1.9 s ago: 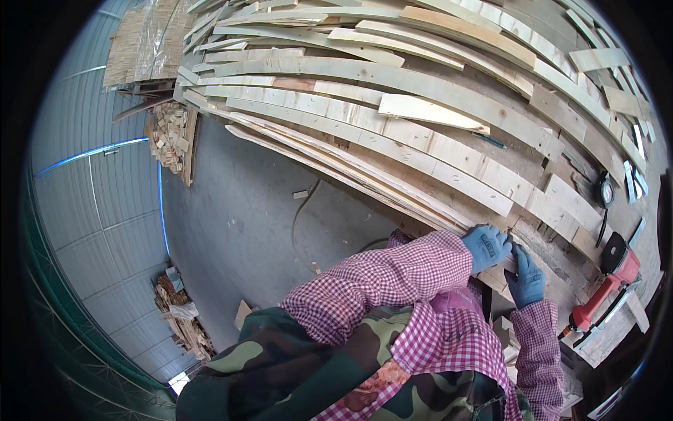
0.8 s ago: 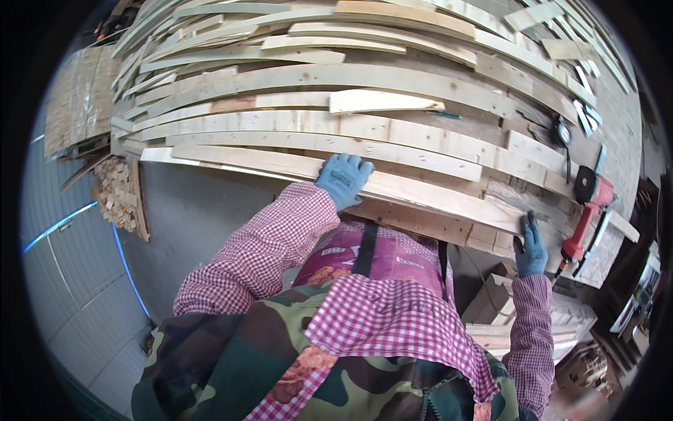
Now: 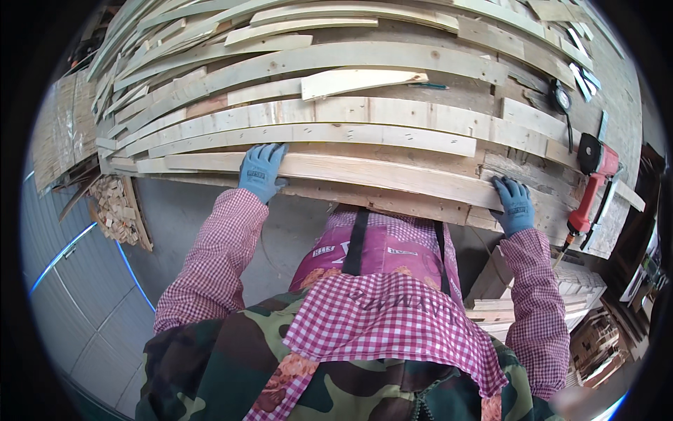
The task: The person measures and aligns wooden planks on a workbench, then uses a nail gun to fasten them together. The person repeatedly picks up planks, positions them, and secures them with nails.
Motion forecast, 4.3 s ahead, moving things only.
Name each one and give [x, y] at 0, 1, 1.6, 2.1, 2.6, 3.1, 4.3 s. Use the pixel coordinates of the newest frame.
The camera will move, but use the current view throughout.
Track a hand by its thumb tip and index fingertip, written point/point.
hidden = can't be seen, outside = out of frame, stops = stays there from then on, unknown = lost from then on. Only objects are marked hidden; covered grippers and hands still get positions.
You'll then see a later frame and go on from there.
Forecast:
long stack of pale wooden planks: [310, 166] [282, 167] [339, 172] [370, 174] [386, 170] [387, 175] [349, 170]
red pneumatic nail gun: [594, 179] [594, 179] [594, 179] [594, 179] [594, 179] [594, 179] [568, 263]
left hand: [284, 182]/[287, 145] [280, 180]/[285, 150] [317, 191]/[309, 140] [434, 205]/[442, 169] [427, 204]/[438, 170] [422, 202]/[435, 169] [436, 199]/[441, 169]
right hand: [493, 212]/[496, 178] [505, 210]/[505, 179] [534, 211]/[542, 202] [513, 210]/[516, 198] [507, 216]/[515, 198] [509, 224]/[516, 198] [551, 285]/[549, 284]

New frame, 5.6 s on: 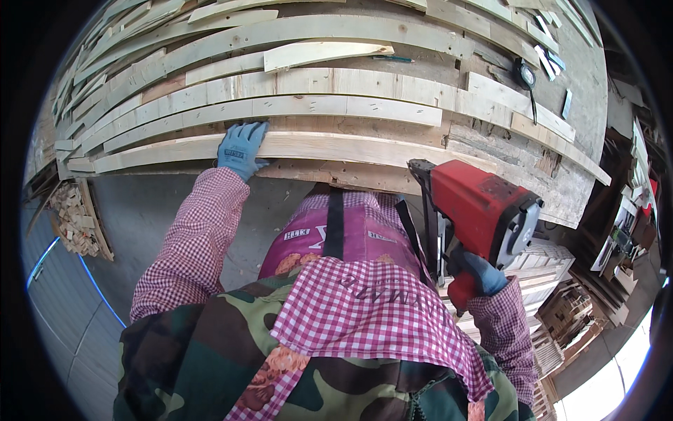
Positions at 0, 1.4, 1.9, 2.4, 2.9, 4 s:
long stack of pale wooden planks: [271, 145] [369, 150] [370, 149] [363, 147] [321, 150] [336, 147]
red pneumatic nail gun: [471, 219] [475, 221] [454, 193] [453, 198] [344, 192] [310, 221]
left hand: [266, 162]/[264, 122] [360, 169]/[358, 120] [273, 170]/[268, 131] [274, 172]/[269, 131] [237, 175]/[226, 137] [204, 174]/[202, 142]
right hand: [457, 254]/[454, 253] [460, 253]/[457, 261] [441, 227]/[441, 215] [448, 234]/[445, 234] [347, 230]/[350, 223] [303, 252]/[314, 223]

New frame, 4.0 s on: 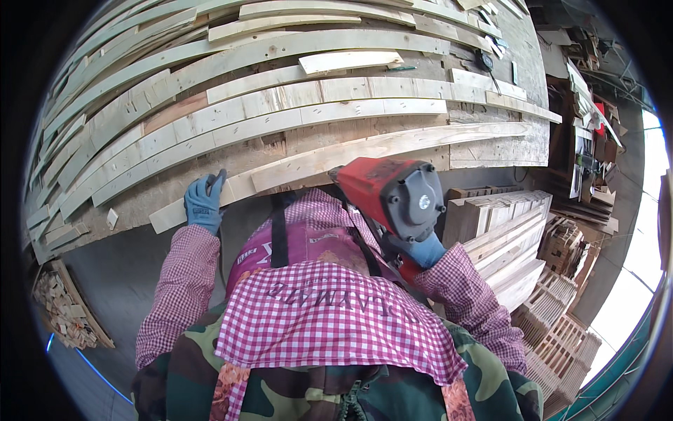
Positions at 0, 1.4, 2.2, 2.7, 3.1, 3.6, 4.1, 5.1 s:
long stack of pale wooden planks: [360, 149] [350, 151] [340, 153] [328, 140] [348, 135] [347, 140] [362, 138] [374, 138]
red pneumatic nail gun: [387, 205] [418, 207] [380, 189] [432, 168] [436, 181] [481, 181] [487, 159] [547, 143]
left hand: [224, 208]/[221, 171] [230, 186]/[216, 187] [231, 178]/[215, 177] [258, 178]/[253, 145] [308, 165]/[311, 125] [259, 185]/[257, 148] [322, 183]/[319, 140] [323, 188]/[309, 148]
right hand: [383, 238]/[383, 210] [415, 241]/[417, 248] [393, 225]/[386, 220] [425, 194]/[423, 201] [419, 213]/[419, 201] [458, 209]/[454, 209] [464, 185]/[463, 167] [527, 154]/[525, 161]

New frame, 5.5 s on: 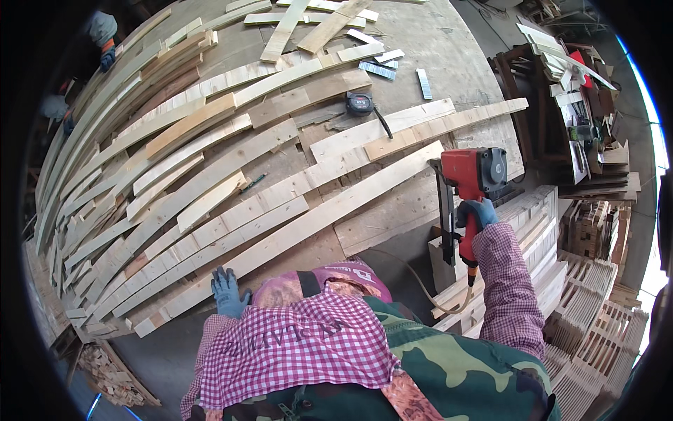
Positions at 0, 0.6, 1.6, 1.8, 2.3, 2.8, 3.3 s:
long stack of pale wooden planks: [286, 236] [270, 246] [235, 267] [240, 258] [218, 296] [192, 312] [223, 295]
red pneumatic nail gun: [469, 184] [475, 115] [413, 118] stops
left hand: [248, 293]/[227, 268] [254, 281]/[236, 262] [213, 293]/[200, 299] [201, 304]/[196, 307] [161, 333]/[172, 326] [145, 355]/[147, 343] [165, 300]/[175, 310]
right hand: [464, 201]/[463, 210] [476, 137]/[474, 131] [333, 223]/[314, 195] [339, 217]/[321, 190] [342, 228]/[321, 205] [333, 234]/[321, 210] [373, 263]/[378, 229]

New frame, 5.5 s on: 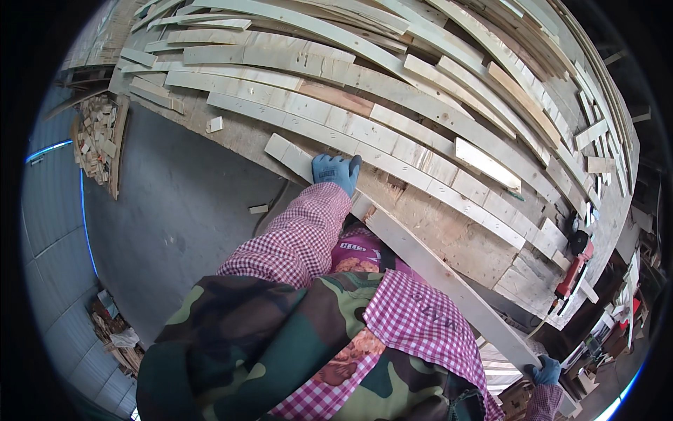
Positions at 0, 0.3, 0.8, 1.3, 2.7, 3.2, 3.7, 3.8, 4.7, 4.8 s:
long stack of pale wooden planks: [426, 263] [421, 260] [422, 265] [419, 262] [418, 231] [437, 197] [414, 201] [415, 210] [444, 235] [444, 231]
left hand: [358, 158]/[347, 165] [355, 167]/[347, 162] [350, 173]/[346, 160] [345, 170]/[342, 157] [300, 162]/[293, 143] [287, 147]/[267, 135] [261, 141]/[241, 137] [264, 139]/[235, 138] [324, 167]/[289, 166] [323, 167]/[287, 166]
right hand: [524, 366]/[536, 360] [516, 375]/[529, 370] [509, 384]/[523, 381] [508, 391]/[526, 389] [523, 398]/[549, 390] [531, 363]/[556, 360] [549, 331]/[566, 318] [550, 320]/[565, 304] [386, 228]/[394, 187] [385, 231]/[393, 189]

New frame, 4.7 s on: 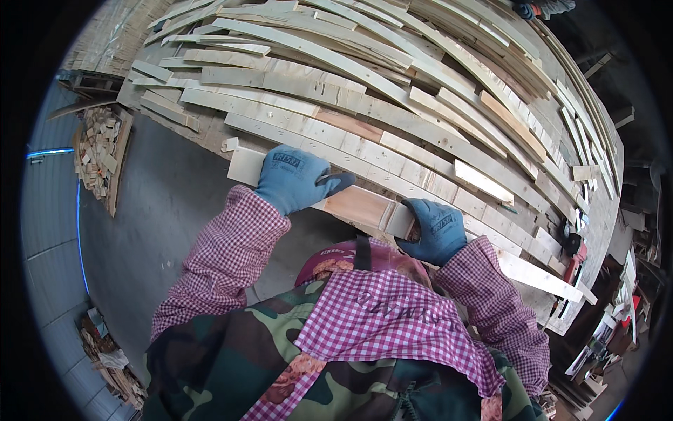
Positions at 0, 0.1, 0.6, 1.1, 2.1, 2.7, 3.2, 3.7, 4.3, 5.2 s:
long stack of pale wooden planks: [452, 240] [452, 236] [468, 226] [401, 156] [461, 226] [473, 222] [399, 218] [365, 193] [360, 237] [390, 258]
left hand: [347, 183]/[312, 183] [346, 183]/[310, 183] [326, 132]/[319, 121] [236, 73]/[268, 50] [230, 124]/[235, 120] [149, 116]/[176, 77] [227, 162]/[319, 87] [279, 147]/[283, 118] [285, 186]/[286, 183] [327, 195]/[330, 194]
right hand: [400, 239]/[406, 202] [399, 242]/[405, 204] [390, 225]/[402, 184] [440, 210]/[420, 179] [456, 243]/[478, 191] [504, 240]/[527, 211] [423, 263]/[444, 218] [474, 273]/[489, 237] [473, 306]/[485, 296] [485, 345]/[496, 335]

